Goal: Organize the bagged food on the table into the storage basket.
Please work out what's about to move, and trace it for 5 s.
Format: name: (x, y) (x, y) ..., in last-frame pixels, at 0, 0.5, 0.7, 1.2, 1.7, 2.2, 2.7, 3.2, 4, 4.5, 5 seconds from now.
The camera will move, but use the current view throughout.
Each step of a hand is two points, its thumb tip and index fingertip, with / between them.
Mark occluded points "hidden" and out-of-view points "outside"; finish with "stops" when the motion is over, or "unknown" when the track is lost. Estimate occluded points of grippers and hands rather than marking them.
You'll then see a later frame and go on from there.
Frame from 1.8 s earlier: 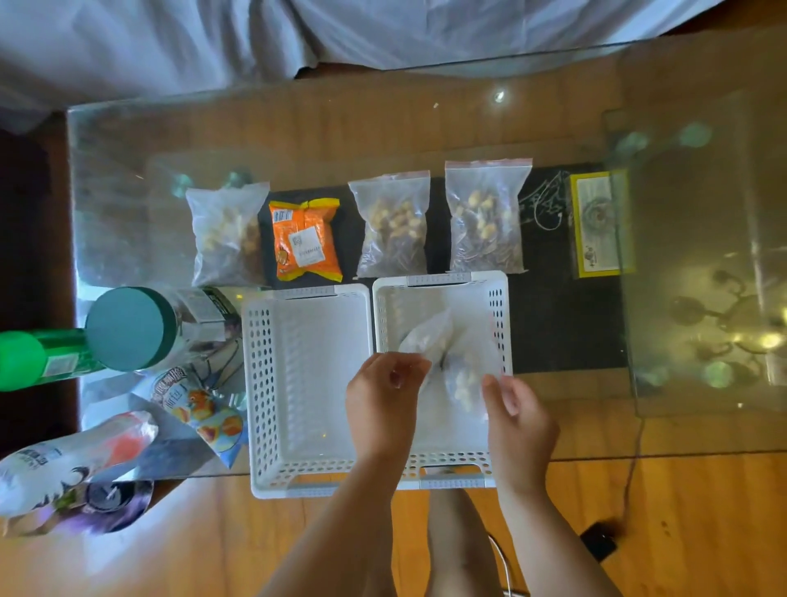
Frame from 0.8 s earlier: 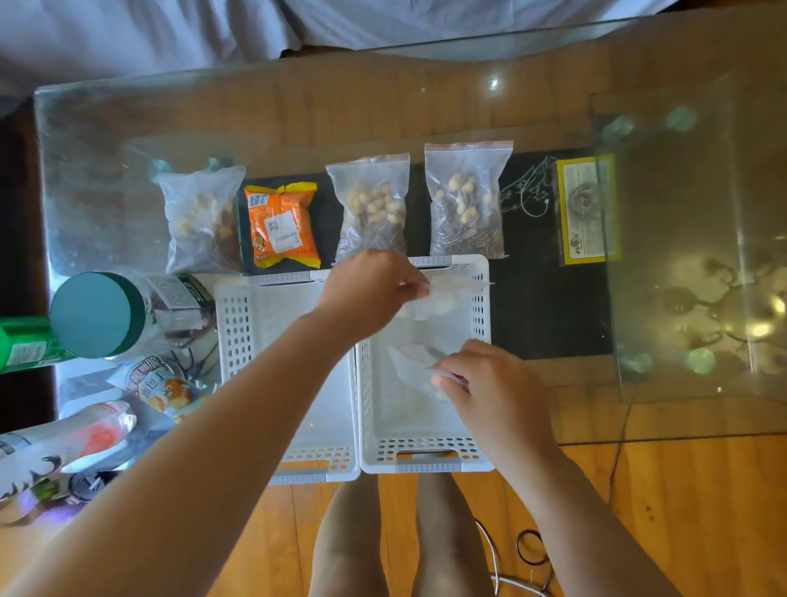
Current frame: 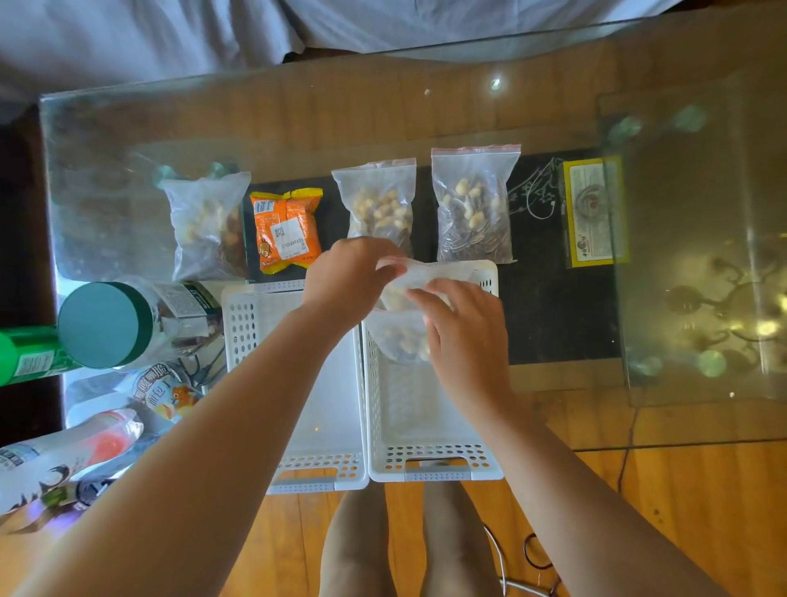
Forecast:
clear zip bag of nuts: (408, 288) (411, 261) (413, 276) stops
clear zip bag of nuts: (378, 203) (378, 203) (378, 203) (378, 203) (379, 208) (384, 223) (393, 216) (385, 206) (364, 198) (383, 411) (444, 466)
clear zip bag of nuts: (473, 206) (473, 206) (473, 206) (473, 206) (474, 215) (484, 225) (496, 208) (493, 206) (507, 198) (565, 344) (416, 427)
left hand: (400, 258)/(405, 252) (347, 240)/(373, 229) (342, 216)/(363, 201) (362, 183)/(378, 153) (365, 178)/(353, 185) (381, 202)/(376, 197) (385, 200)/(381, 205) (369, 182)/(362, 195) (342, 179)/(328, 212) (351, 394)/(387, 362) (415, 482)/(439, 476)
right hand: (425, 322)/(415, 296) (402, 310)/(397, 262) (404, 280)/(397, 230) (471, 164)/(472, 135) (497, 188)/(485, 190) (495, 213)/(494, 195) (520, 188)/(513, 186) (529, 177)/(517, 180) (538, 191)/(558, 220) (638, 344)/(618, 341) (441, 437)/(432, 427)

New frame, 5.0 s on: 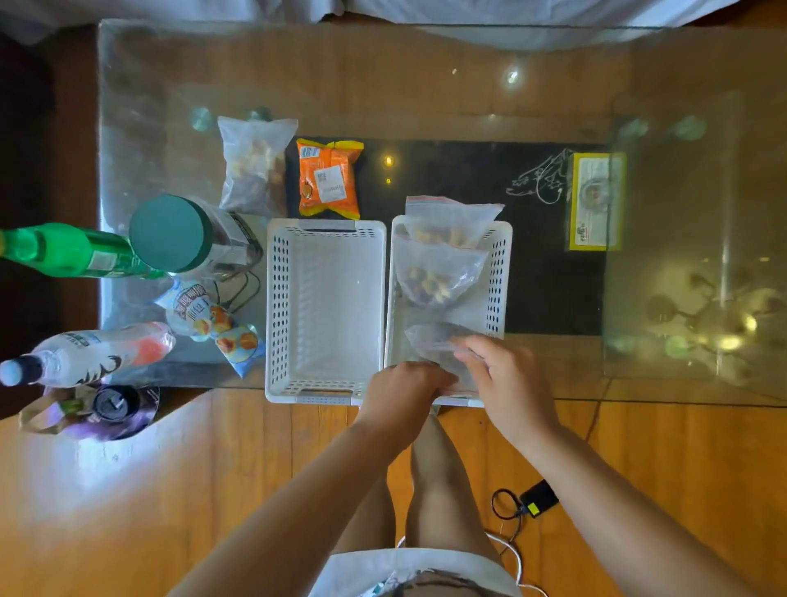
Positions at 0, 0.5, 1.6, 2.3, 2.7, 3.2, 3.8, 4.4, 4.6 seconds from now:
clear zip bag of nuts: (453, 382) (450, 369) (429, 360) stops
clear zip bag of nuts: (437, 343) (416, 320) (429, 323) stops
clear zip bag of nuts: (255, 165) (255, 165) (255, 165) (255, 165) (255, 165) (255, 168) (237, 169) (438, 110) (552, 191)
left hand: (429, 389)/(449, 388) (431, 355)/(440, 350) (403, 340)/(399, 335) (369, 309)/(371, 310) (248, 235)/(230, 196) (234, 241)/(199, 183) (234, 244)/(205, 186) (246, 232)/(245, 174) (395, 254)/(410, 203)
right hand: (459, 349)/(451, 343) (427, 310)/(430, 320) (489, 339)/(497, 304) (436, 361)/(427, 360) (362, 262)/(346, 258) (251, 150)/(262, 112) (224, 141)/(239, 150) (450, 114)/(460, 119) (568, 200)/(572, 201)

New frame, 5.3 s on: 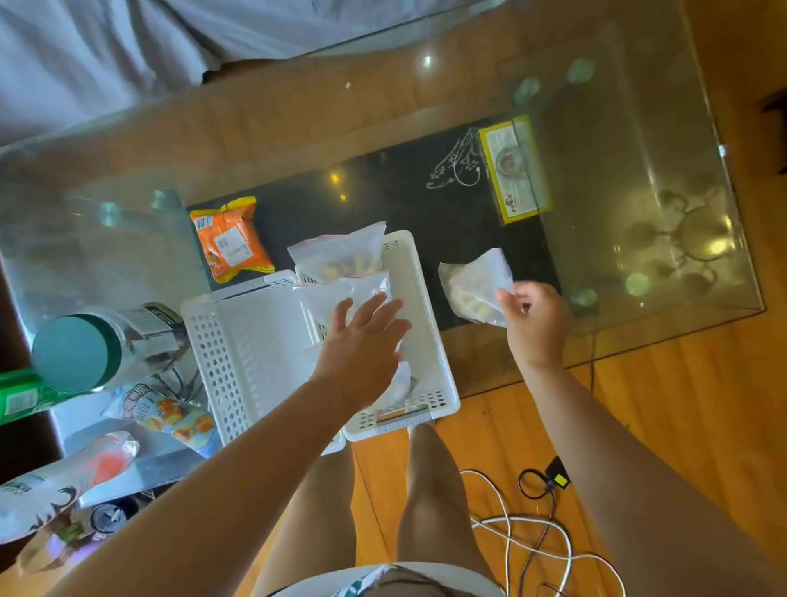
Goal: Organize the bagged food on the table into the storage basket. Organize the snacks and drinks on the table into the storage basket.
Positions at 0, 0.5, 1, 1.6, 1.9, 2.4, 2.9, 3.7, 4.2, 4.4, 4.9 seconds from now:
clear zip bag of nuts: (477, 288) (481, 305) (465, 321) (412, 330) (412, 329) (419, 329) stops
orange snack packet: (230, 240) (230, 240) (230, 240) (230, 240) (230, 240) (230, 240) (230, 240) (234, 235) (216, 223) (204, 252) (272, 366)
light blue snack packet: (166, 414) (166, 414) (166, 414) (166, 414) (166, 414) (166, 414) (166, 414) (166, 415) (151, 424) (141, 452) (209, 368)
left hand: (408, 348)/(411, 314) (406, 365)/(404, 311) (392, 355)/(392, 298) (349, 327)/(349, 320) (348, 325)/(350, 319) (305, 337)/(311, 331) (183, 424)/(183, 405) (176, 406)/(170, 416) (169, 426)/(158, 424) (163, 460)/(138, 451) (219, 389)/(197, 382)
right hand: (505, 285)/(511, 292) (486, 309)/(502, 304) (474, 327)/(493, 343) (416, 332)/(430, 345) (414, 330)/(429, 343) (435, 319)/(439, 333) (271, 282)/(252, 262) (214, 235)/(253, 220) (193, 228)/(229, 211) (183, 271)/(213, 240) (246, 381)/(283, 350)

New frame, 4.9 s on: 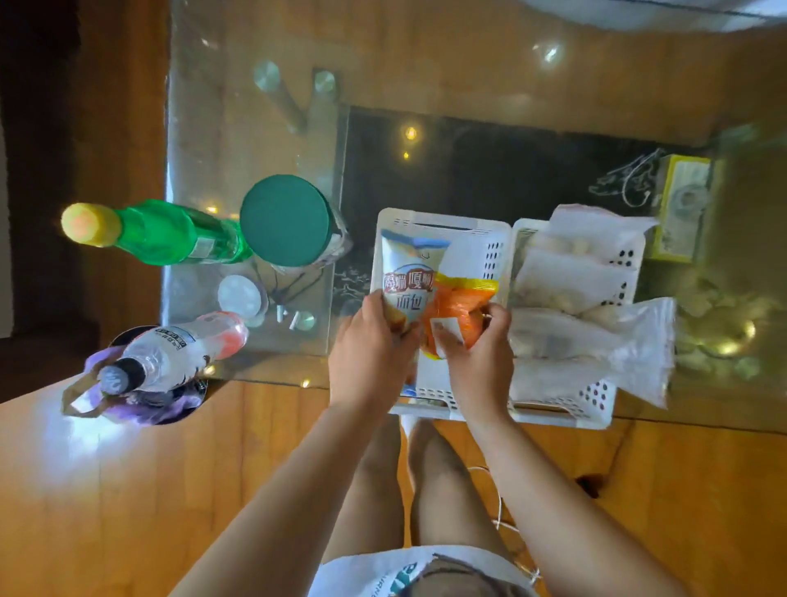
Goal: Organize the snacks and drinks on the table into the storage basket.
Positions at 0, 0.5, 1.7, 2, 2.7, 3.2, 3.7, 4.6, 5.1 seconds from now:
orange snack packet: (454, 315) (452, 308) (448, 316) (435, 323) stops
light blue snack packet: (409, 293) (407, 292) (400, 315) (391, 330) (379, 349) stops
clear jar with green lid: (294, 224) (294, 224) (294, 224) (294, 224) (292, 226) (306, 318) (321, 329) stops
green bottle with yellow cap: (165, 233) (165, 233) (165, 233) (165, 233) (165, 233) (165, 233) (165, 233) (319, 242) (346, 250)
clear bottle with dark cap: (176, 352) (176, 352) (176, 352) (176, 352) (193, 350) (190, 350) (166, 353) (205, 282) (267, 251)
left hand: (417, 320)/(388, 303) (418, 324)/(388, 302) (388, 361)/(378, 311) (250, 385)/(247, 334) (164, 377)/(155, 323) (173, 377)/(169, 322) (154, 370)/(148, 317) (189, 277)/(200, 245) (261, 236)/(264, 212)
right hand: (435, 321)/(477, 304) (445, 309)/(473, 295) (431, 346)/(437, 312) (386, 329)/(386, 282) (256, 257)/(284, 168) (302, 372)/(270, 290) (218, 353)/(219, 262) (272, 257)/(292, 218) (321, 266)/(332, 226)

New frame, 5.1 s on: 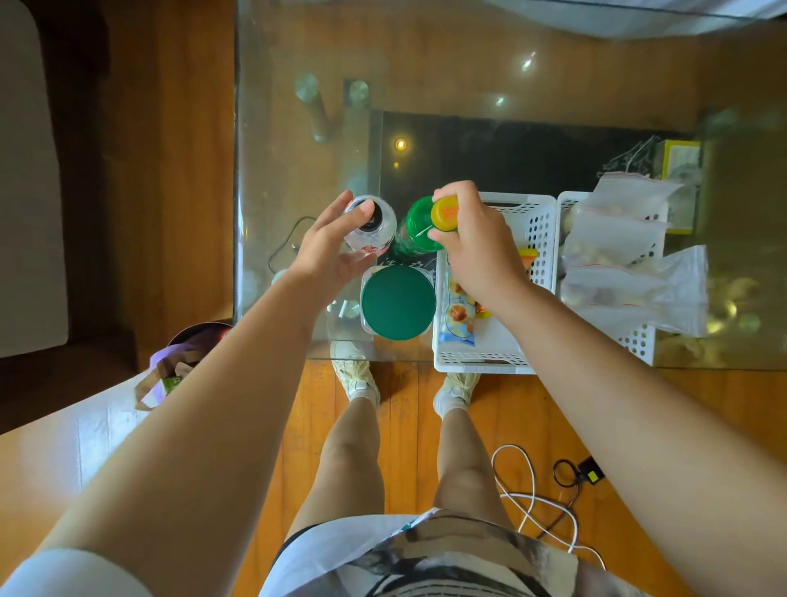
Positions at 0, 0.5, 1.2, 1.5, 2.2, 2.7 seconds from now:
left hand: (370, 209)/(358, 193) (379, 203)/(367, 192) (381, 205)/(365, 191) (405, 293)/(366, 264) (405, 299)/(392, 273) (403, 299)/(392, 274)

